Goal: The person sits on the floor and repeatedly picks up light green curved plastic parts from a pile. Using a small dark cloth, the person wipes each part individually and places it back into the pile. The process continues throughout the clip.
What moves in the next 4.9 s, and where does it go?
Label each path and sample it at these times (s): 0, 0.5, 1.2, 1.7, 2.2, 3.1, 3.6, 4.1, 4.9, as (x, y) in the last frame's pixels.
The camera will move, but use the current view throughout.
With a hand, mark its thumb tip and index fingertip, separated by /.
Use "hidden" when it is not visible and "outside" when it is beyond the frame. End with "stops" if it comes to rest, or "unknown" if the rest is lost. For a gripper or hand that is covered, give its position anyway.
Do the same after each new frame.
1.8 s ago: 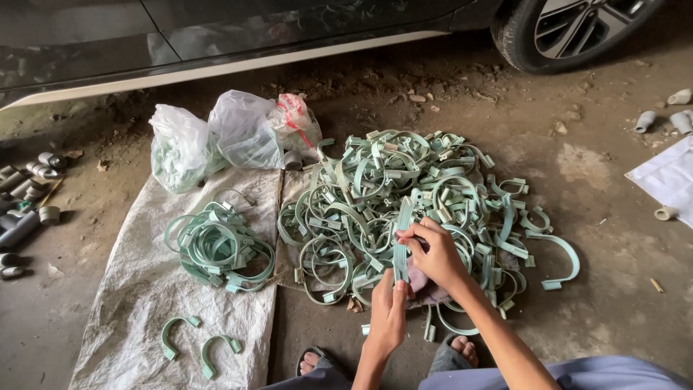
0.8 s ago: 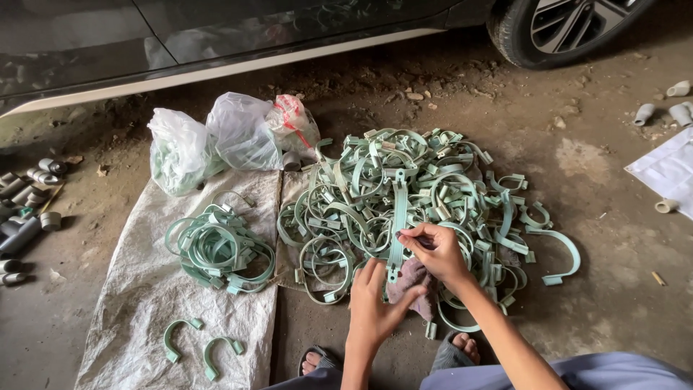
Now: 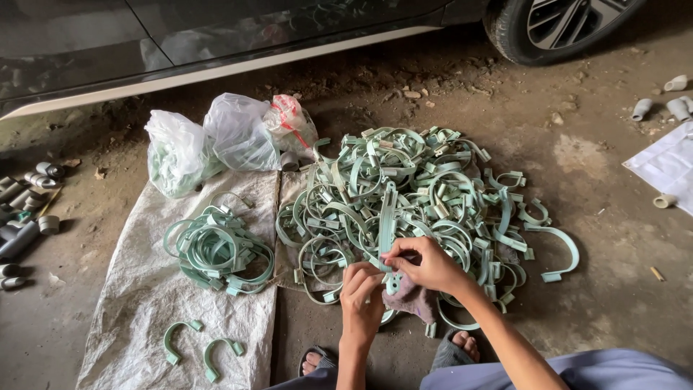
light green curved plastic clamp: (387, 234) (388, 237) (407, 247) (403, 253) (404, 284) (371, 262) (357, 259) (350, 262) (392, 268)
small dark purple cloth: (412, 292) (427, 290) (430, 297) (425, 286) (433, 252) (427, 284) (404, 276) (397, 270) (417, 252)
left hand: (379, 277)/(385, 279) (388, 283)/(397, 277) (396, 292)/(407, 296) (393, 286)/(396, 294) (391, 279)/(400, 283) (381, 276)/(382, 258) (371, 271)/(367, 260) (357, 270)/(351, 266) (394, 279)/(392, 280)
right hand: (385, 266)/(384, 263) (390, 269)/(390, 266) (408, 236)/(407, 237) (406, 241)/(402, 244) (407, 251)/(403, 240) (408, 249)/(406, 238) (382, 274)/(376, 259) (380, 267)/(373, 242) (406, 252)/(401, 246)

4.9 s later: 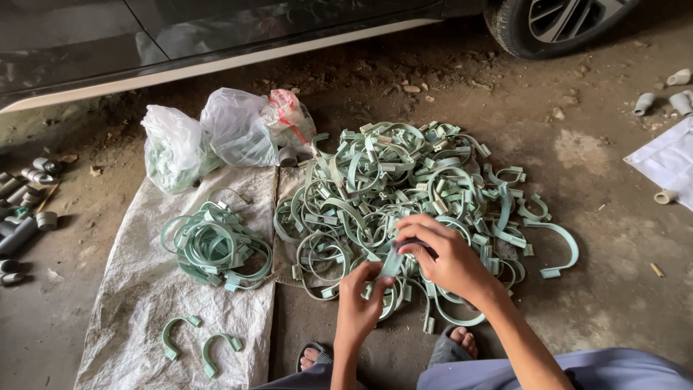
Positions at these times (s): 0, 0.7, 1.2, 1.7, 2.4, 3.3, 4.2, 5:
light green curved plastic clamp: (390, 265) (375, 242) (376, 248) (385, 252) (382, 248) (379, 250) (386, 253) (379, 250)
small dark purple cloth: (416, 249) (406, 279) (405, 285) (414, 277) (407, 263) (407, 268) (416, 265) (421, 272)
left hand: (392, 276)/(390, 277) (373, 273)/(377, 266) (374, 272)/(379, 267) (376, 282)/(386, 277) (382, 271)/(387, 278) (377, 272)/(382, 281) (385, 279)/(391, 273) (381, 277)/(388, 267)
right hand: (405, 249)/(399, 243) (375, 272)/(368, 263) (382, 262)/(381, 254) (397, 249)/(398, 244) (387, 258)/(387, 242) (384, 257)/(386, 246) (390, 260)/(394, 248) (387, 265)/(390, 258)

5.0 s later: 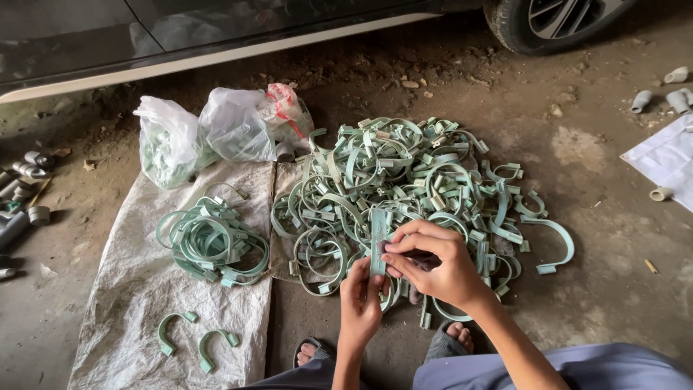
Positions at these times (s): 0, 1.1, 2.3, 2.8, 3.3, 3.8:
light green curved plastic clamp: (378, 245) (382, 249) (390, 247) (390, 248) (403, 240) (385, 243)
small dark purple cloth: (420, 266) (402, 269) (419, 281) (420, 269) (430, 281) (422, 269)
left hand: (379, 272)/(387, 262) (376, 283)/(388, 271) (386, 271)/(390, 283) (385, 271)/(389, 286) (400, 283)/(405, 285) (388, 270)/(396, 255)
right hand: (386, 259)/(389, 252) (397, 252)/(387, 252) (399, 256)/(399, 239) (395, 268)/(391, 256) (417, 237)/(414, 228) (392, 256)/(390, 242)

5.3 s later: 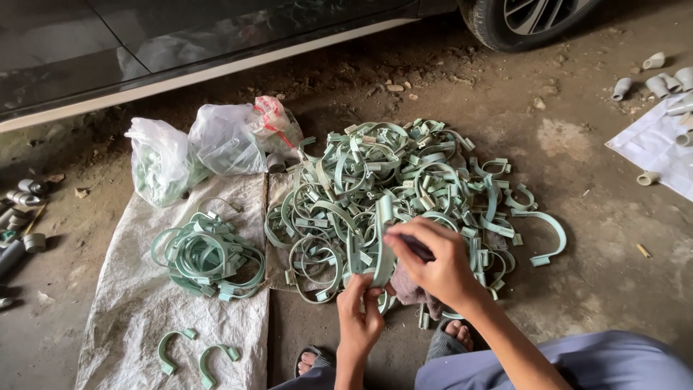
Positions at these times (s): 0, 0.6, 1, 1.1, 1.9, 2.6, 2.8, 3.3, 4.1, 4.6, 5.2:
light green curved plastic clamp: (383, 258) (380, 256) (391, 258) (390, 258) (367, 255) (379, 259) (383, 263) (375, 259) (388, 264) (389, 281) (382, 275)
small dark purple cloth: (412, 275) (413, 257) (420, 258) (418, 258) (435, 247) (430, 258) (427, 275) (423, 272) (424, 277) (437, 268) (441, 270)
left hand: (373, 289)/(381, 289) (375, 284)/(388, 284) (381, 285)/(393, 286) (382, 284)/(393, 286) (358, 286)/(372, 291) (369, 296)/(382, 297) (372, 298)/(385, 302) (363, 292)/(375, 295) (368, 291)/(382, 293) (382, 290)/(396, 289) (368, 282)/(382, 281)
right hand: (389, 244)/(389, 233) (404, 231)/(401, 217) (421, 235)/(399, 227) (428, 234)/(402, 227) (423, 219)/(425, 208) (407, 239)/(408, 228) (412, 234)/(411, 227) (403, 242)/(403, 231) (407, 256)/(405, 244) (419, 229)/(418, 218) (418, 244)/(414, 232)

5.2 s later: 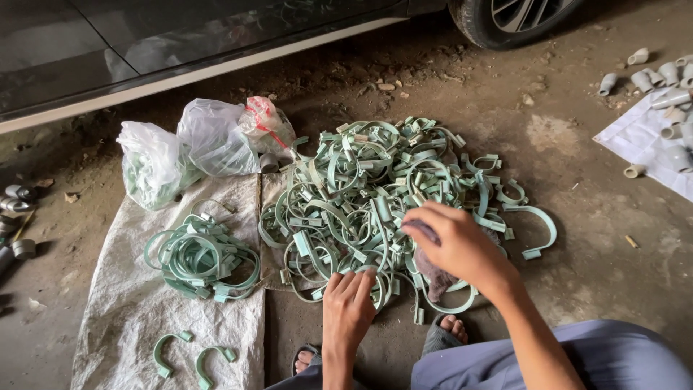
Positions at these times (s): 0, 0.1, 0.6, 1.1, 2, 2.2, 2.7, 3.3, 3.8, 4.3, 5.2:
light green curved plastic clamp: (374, 269) (371, 268) (378, 256) (373, 250) (375, 254) (384, 256) (378, 256) (365, 257) (367, 257) (371, 258) (346, 248)
small dark purple cloth: (431, 262) (433, 259) (413, 258) (431, 239) (413, 259) (408, 249) (423, 242) (414, 253) (400, 294) (423, 275) (394, 275)
left hand: (360, 276)/(374, 275) (353, 281)/(373, 277) (368, 284)/(380, 283) (367, 277)/(378, 283) (367, 282)/(379, 285) (370, 285)/(384, 282) (370, 285)/(382, 286) (360, 289)/(373, 285) (361, 287)/(374, 290) (365, 290)/(377, 288) (390, 289)/(364, 267)
right hand: (407, 236)/(404, 225) (418, 224)/(416, 211) (402, 232)/(399, 212) (409, 218)/(407, 198) (386, 233)/(388, 222) (390, 229)/(392, 221) (395, 233)/(394, 222) (394, 252)/(391, 244) (377, 272)/(373, 267) (403, 236)/(397, 228) (394, 255)/(387, 249)

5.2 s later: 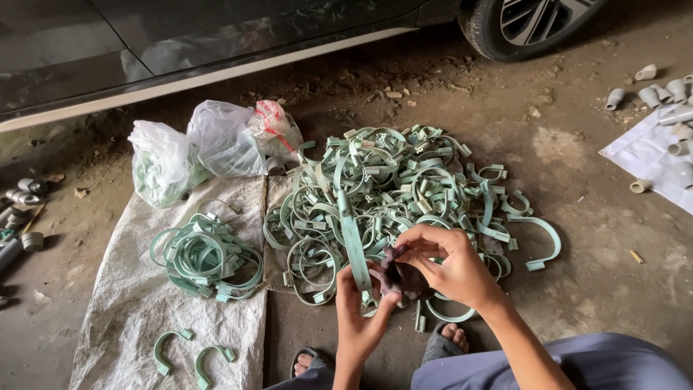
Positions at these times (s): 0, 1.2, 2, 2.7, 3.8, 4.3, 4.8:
light green curved plastic clamp: (354, 249) (281, 267) (358, 255) (370, 257) (363, 250) (362, 255) (368, 253)
small dark purple cloth: (401, 277) (378, 296) (409, 280) (414, 291) (393, 298) (389, 297) (420, 302)
left hand: (397, 292)/(372, 269) (312, 275)/(301, 277) (360, 286)/(369, 285) (368, 289)/(377, 292) (364, 284)/(370, 278) (367, 290)/(372, 262) (373, 289)/(377, 265)
right hand: (401, 258)/(395, 252) (405, 306)/(405, 295) (399, 247)/(386, 242) (391, 253)/(378, 244) (380, 286)/(362, 282) (382, 272)/(361, 255) (387, 272)/(372, 261)

